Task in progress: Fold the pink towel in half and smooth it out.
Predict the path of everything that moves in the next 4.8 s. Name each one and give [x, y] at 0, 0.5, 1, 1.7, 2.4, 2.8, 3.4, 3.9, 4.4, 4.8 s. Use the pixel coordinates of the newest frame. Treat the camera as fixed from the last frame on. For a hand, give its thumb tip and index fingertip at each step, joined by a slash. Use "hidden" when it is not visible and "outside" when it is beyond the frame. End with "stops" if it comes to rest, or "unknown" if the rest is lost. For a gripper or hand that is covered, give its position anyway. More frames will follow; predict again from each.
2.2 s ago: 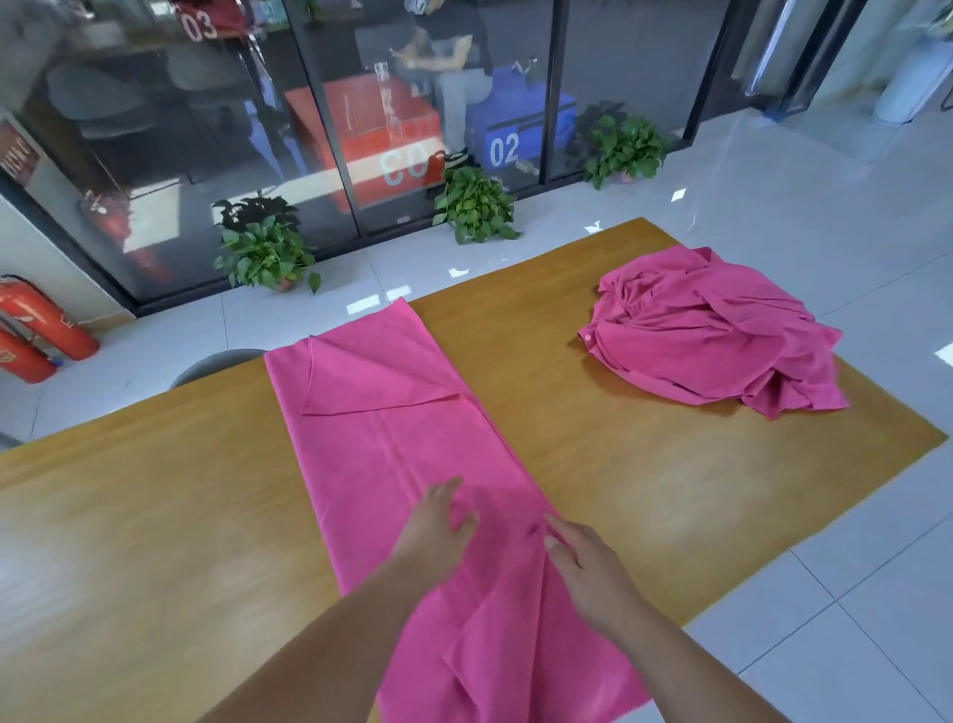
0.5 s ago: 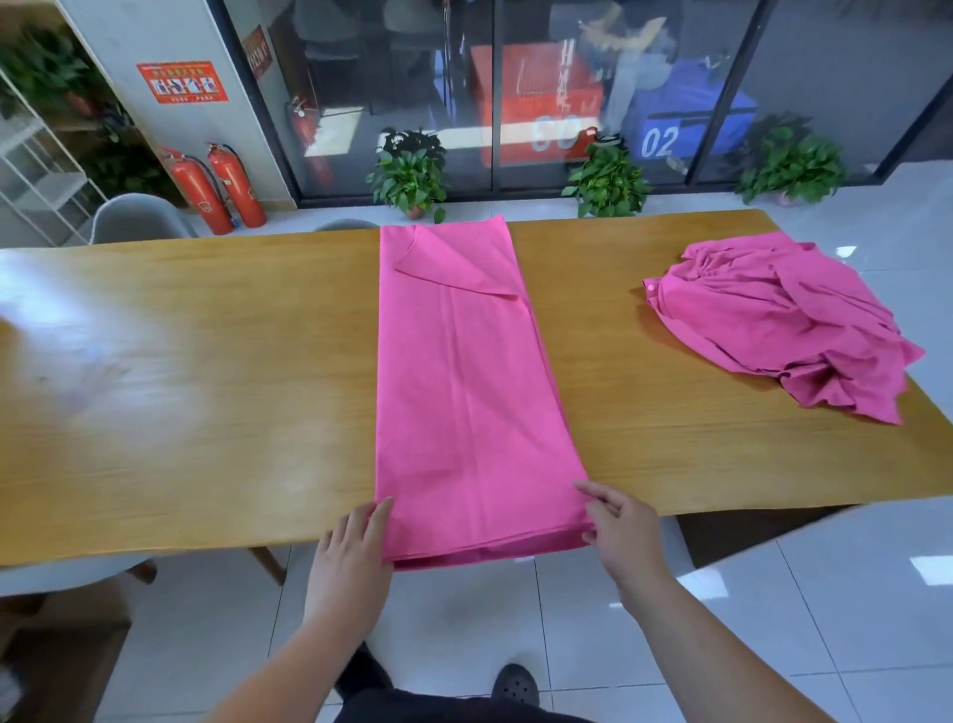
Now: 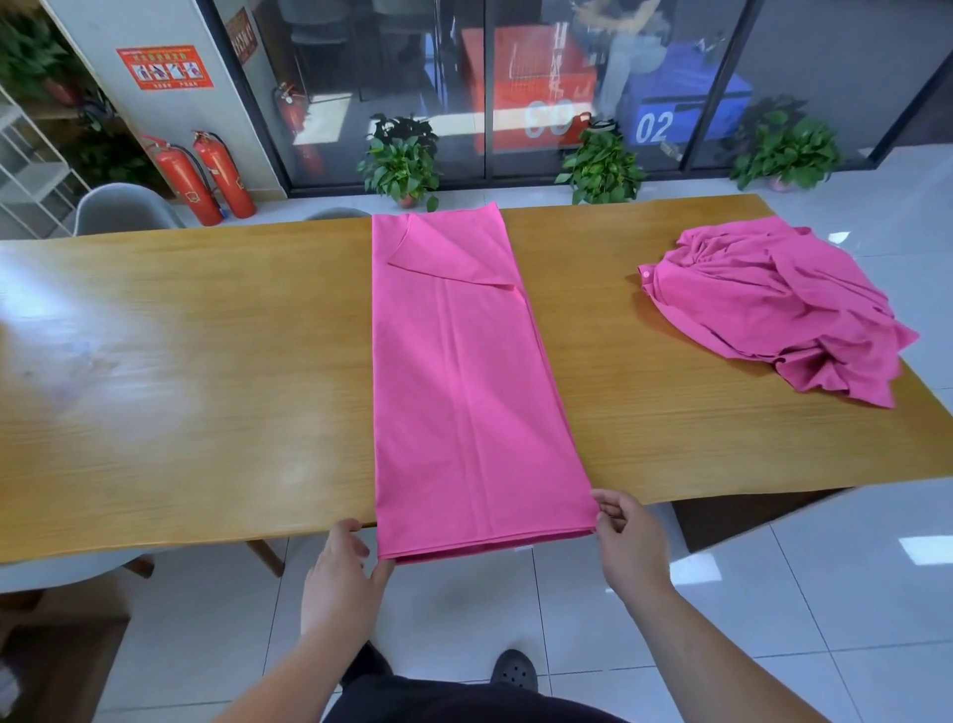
pink towel with hanging loop: [468, 373] [466, 373] [461, 371] [459, 370] [454, 408] [458, 414] [463, 426] [462, 436] [457, 423] [453, 419]
left hand: [394, 551]/[359, 529] [387, 548]/[369, 538] [373, 566]/[384, 534] [364, 551]/[376, 515] [350, 623]/[360, 570] [369, 629]/[358, 571] [428, 526]/[415, 472] [433, 511]/[421, 452] [421, 450]/[409, 411] [413, 416]/[406, 376]
right hand: [602, 518]/[590, 496] [584, 516]/[596, 520] [586, 533]/[571, 498] [578, 533]/[564, 495] [580, 594]/[571, 544] [593, 607]/[583, 556] [517, 513]/[520, 476] [501, 496]/[505, 464] [483, 445]/[492, 415] [466, 400]/[472, 364]

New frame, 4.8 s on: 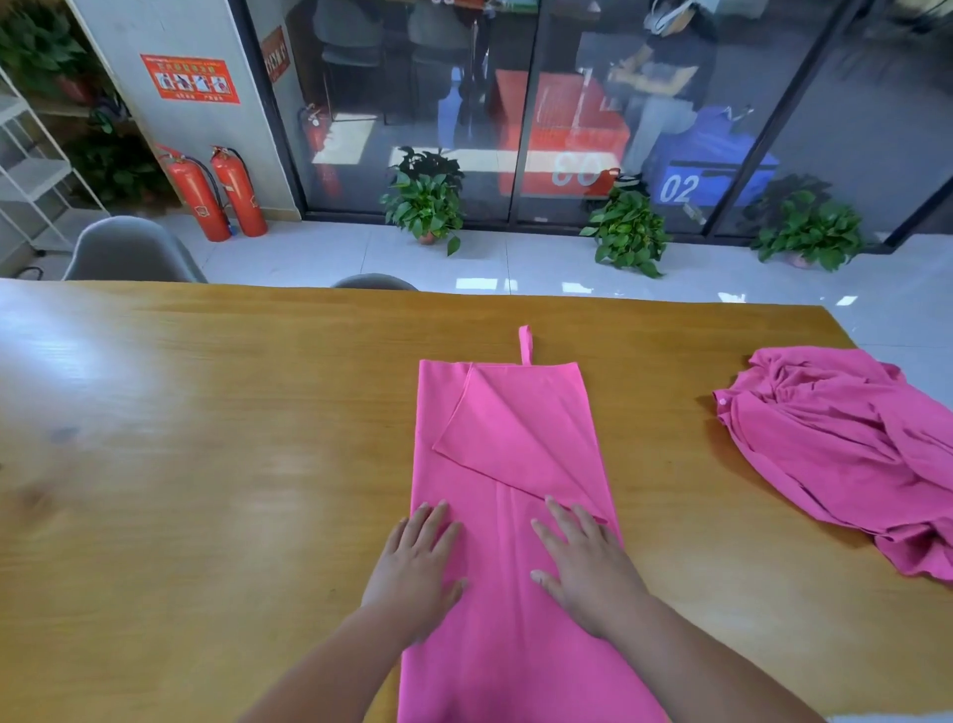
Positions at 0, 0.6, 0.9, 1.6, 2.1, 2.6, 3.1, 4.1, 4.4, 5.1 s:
pink towel with hanging loop: [514, 581] [511, 561] [515, 542] [515, 511] [511, 520] [516, 515] [526, 490] [520, 504] [517, 510] [515, 549]
left hand: [466, 574]/[457, 514] [469, 539]/[456, 486] [475, 502]/[458, 462] [497, 445]/[480, 407] [442, 379]/[422, 358] [438, 369]/[424, 375] [442, 340]/[432, 347] [494, 419]/[477, 387] [493, 408]/[474, 371] [487, 517]/[474, 467]
right hand: [534, 565]/[538, 510] [530, 500]/[533, 466] [596, 439]/[584, 428] [524, 446]/[535, 408] [569, 383]/[587, 367] [568, 369]/[575, 371] [592, 344]/[593, 345] [512, 391]/[522, 358] [528, 403]/[539, 373] [534, 506]/[542, 461]

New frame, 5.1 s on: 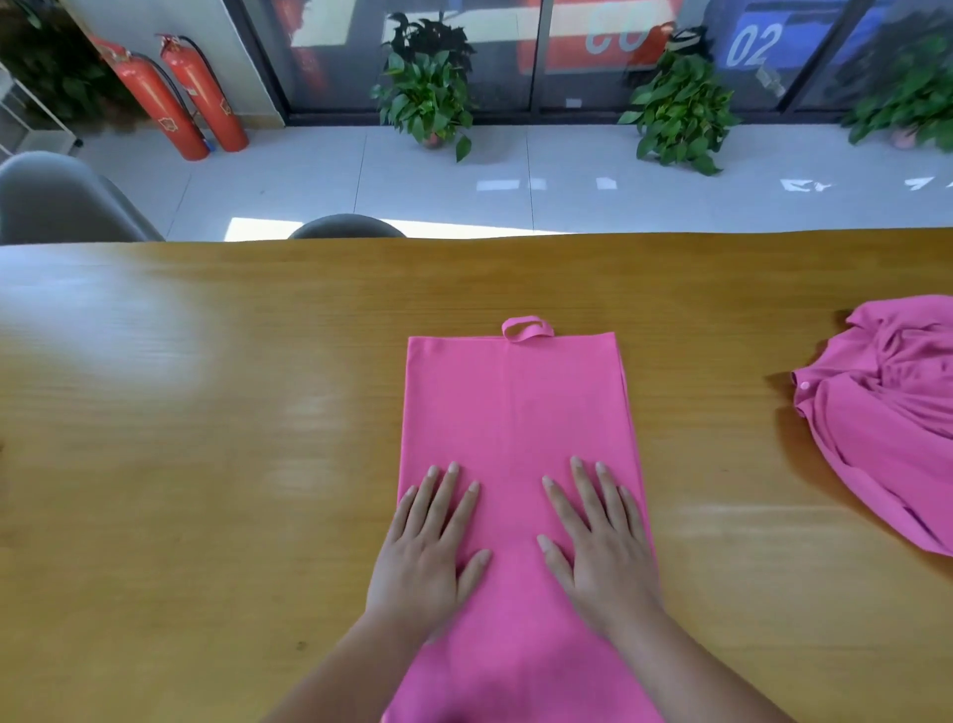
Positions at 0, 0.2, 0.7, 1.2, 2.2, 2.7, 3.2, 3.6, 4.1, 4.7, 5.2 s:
pink towel with hanging loop: [518, 596] [526, 588] [523, 594] [533, 532] [541, 481] [548, 455] [541, 473] [543, 492] [557, 549] [548, 554] [536, 502]
left hand: [484, 549]/[469, 485] [490, 520]/[473, 456] [474, 633]/[455, 553] [493, 530]/[475, 465] [503, 656]/[480, 570] [526, 615]/[506, 535] [486, 696]/[476, 604] [485, 702]/[464, 607] outside/[469, 675] [464, 709]/[467, 646] [382, 552]/[392, 496]
right hand: [544, 536]/[555, 477] [550, 511]/[562, 452] [566, 641]/[581, 570] [553, 537]/[570, 479] [570, 640]/[587, 570] [559, 601]/[576, 536] [608, 665]/[620, 594] [610, 673]/[618, 599] outside/[630, 673] [604, 719]/[614, 655] [427, 640]/[463, 579]

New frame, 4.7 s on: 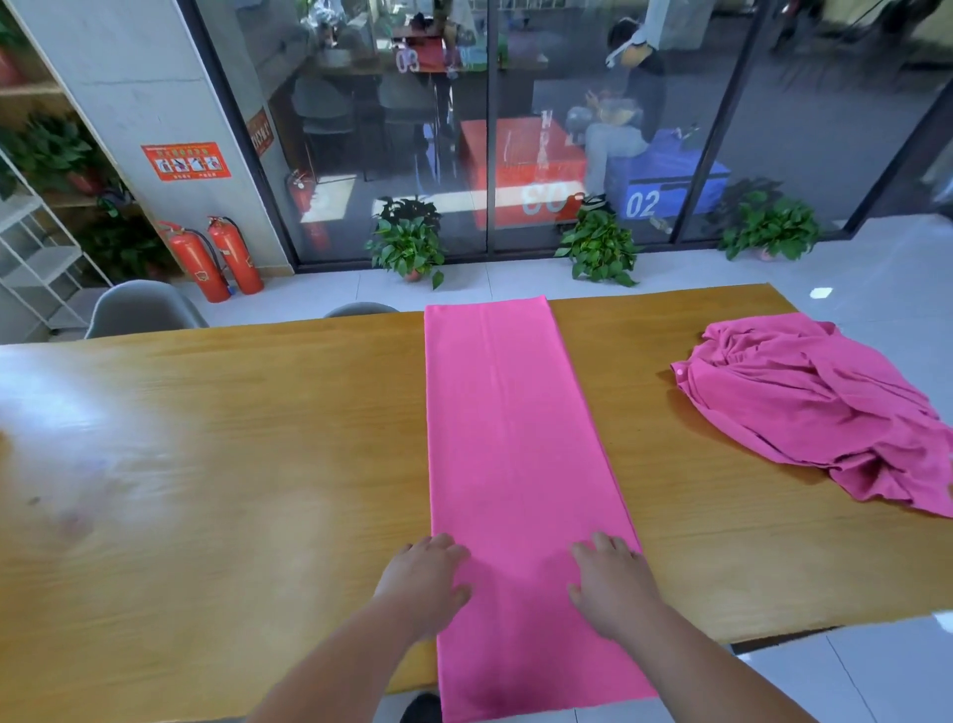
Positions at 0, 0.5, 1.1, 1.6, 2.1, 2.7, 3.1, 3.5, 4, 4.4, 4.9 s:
pink towel with hanging loop: [517, 470] [506, 441] [510, 455] [509, 459] [502, 449] [491, 425] [521, 426] [532, 425] [530, 460] [535, 475] [550, 492]
left hand: [468, 580]/[467, 550] [400, 499]/[405, 463] [436, 451]/[437, 413] [443, 424]/[439, 396] [423, 415]/[426, 397] [452, 343]/[455, 356] [521, 334]/[518, 349] [533, 433]/[526, 429] [492, 564]/[494, 546] [516, 621]/[502, 621] outside/[545, 651]
right hand: [570, 581]/[574, 546] [437, 545]/[460, 508] [420, 549]/[445, 512] [453, 550]/[439, 501] [453, 546]/[437, 493] [443, 476]/[491, 459] [535, 471]/[560, 467] [578, 512]/[578, 508] [582, 579]/[584, 562] [598, 624]/[595, 595] [599, 670]/[590, 638]

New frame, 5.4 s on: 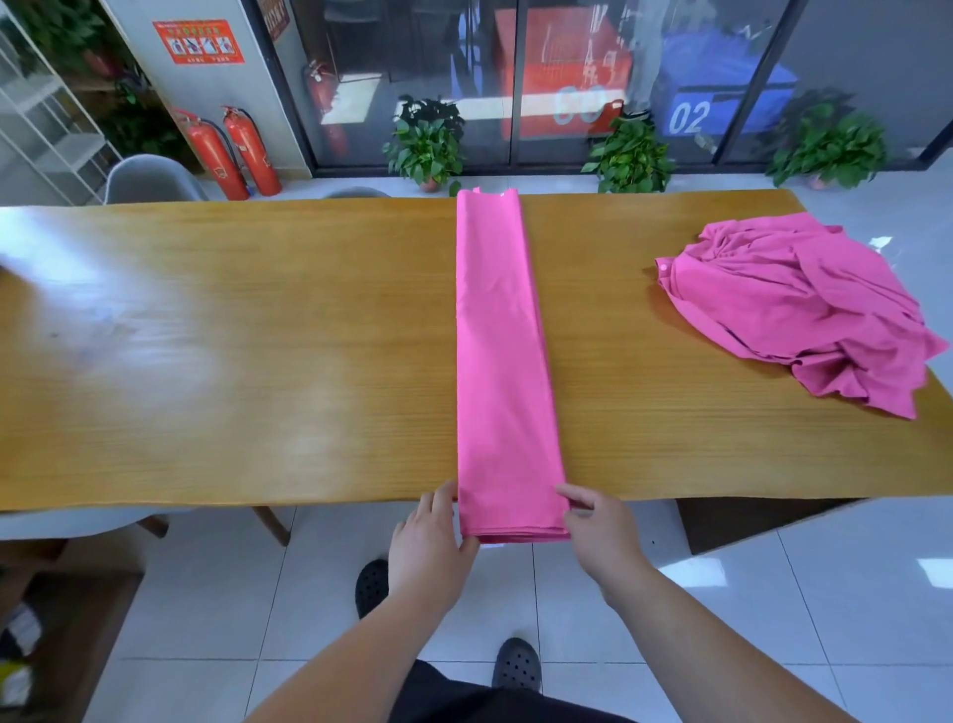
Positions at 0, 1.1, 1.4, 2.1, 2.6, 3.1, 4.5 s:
pink towel with hanging loop: [503, 355] [506, 359] [506, 358] [506, 362] [509, 382] [508, 387] [511, 411]
left hand: [472, 529]/[459, 487] [473, 512]/[451, 469] [478, 514]/[461, 469] [486, 504]/[486, 473] [473, 583]/[473, 523] [470, 494]/[480, 438] [484, 494]/[477, 448]
right hand: [575, 515]/[558, 481] [559, 521]/[558, 492] [572, 525]/[561, 482] [580, 517]/[564, 468] [580, 582]/[565, 523] [545, 495]/[535, 448] [530, 486]/[535, 446]

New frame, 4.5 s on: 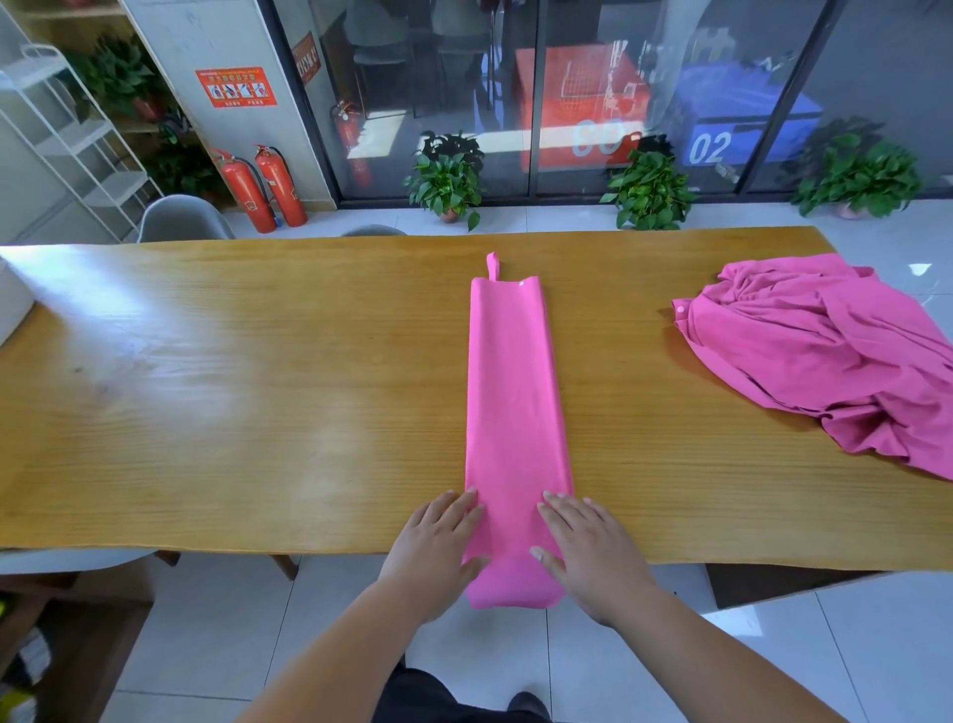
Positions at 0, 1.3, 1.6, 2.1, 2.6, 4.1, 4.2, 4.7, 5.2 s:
pink towel with hanging loop: [517, 462] [516, 472] [516, 463] [515, 434] [515, 429] [513, 409] [515, 419] [506, 415] [505, 402]
left hand: [487, 552]/[482, 500] [468, 422]/[471, 392] [464, 376]/[460, 348] [477, 349]/[475, 323] [479, 332]/[473, 314] [480, 292]/[480, 306] [474, 302]/[474, 311] [455, 350]/[444, 324] [452, 351]/[443, 323]
right hand: [535, 545]/[543, 500] [550, 417]/[552, 404] [555, 375]/[559, 360] [542, 333]/[545, 324] [547, 323]/[552, 320] [542, 290]/[544, 293] [545, 295]/[547, 298] [477, 352]/[485, 322] [477, 337]/[486, 309]

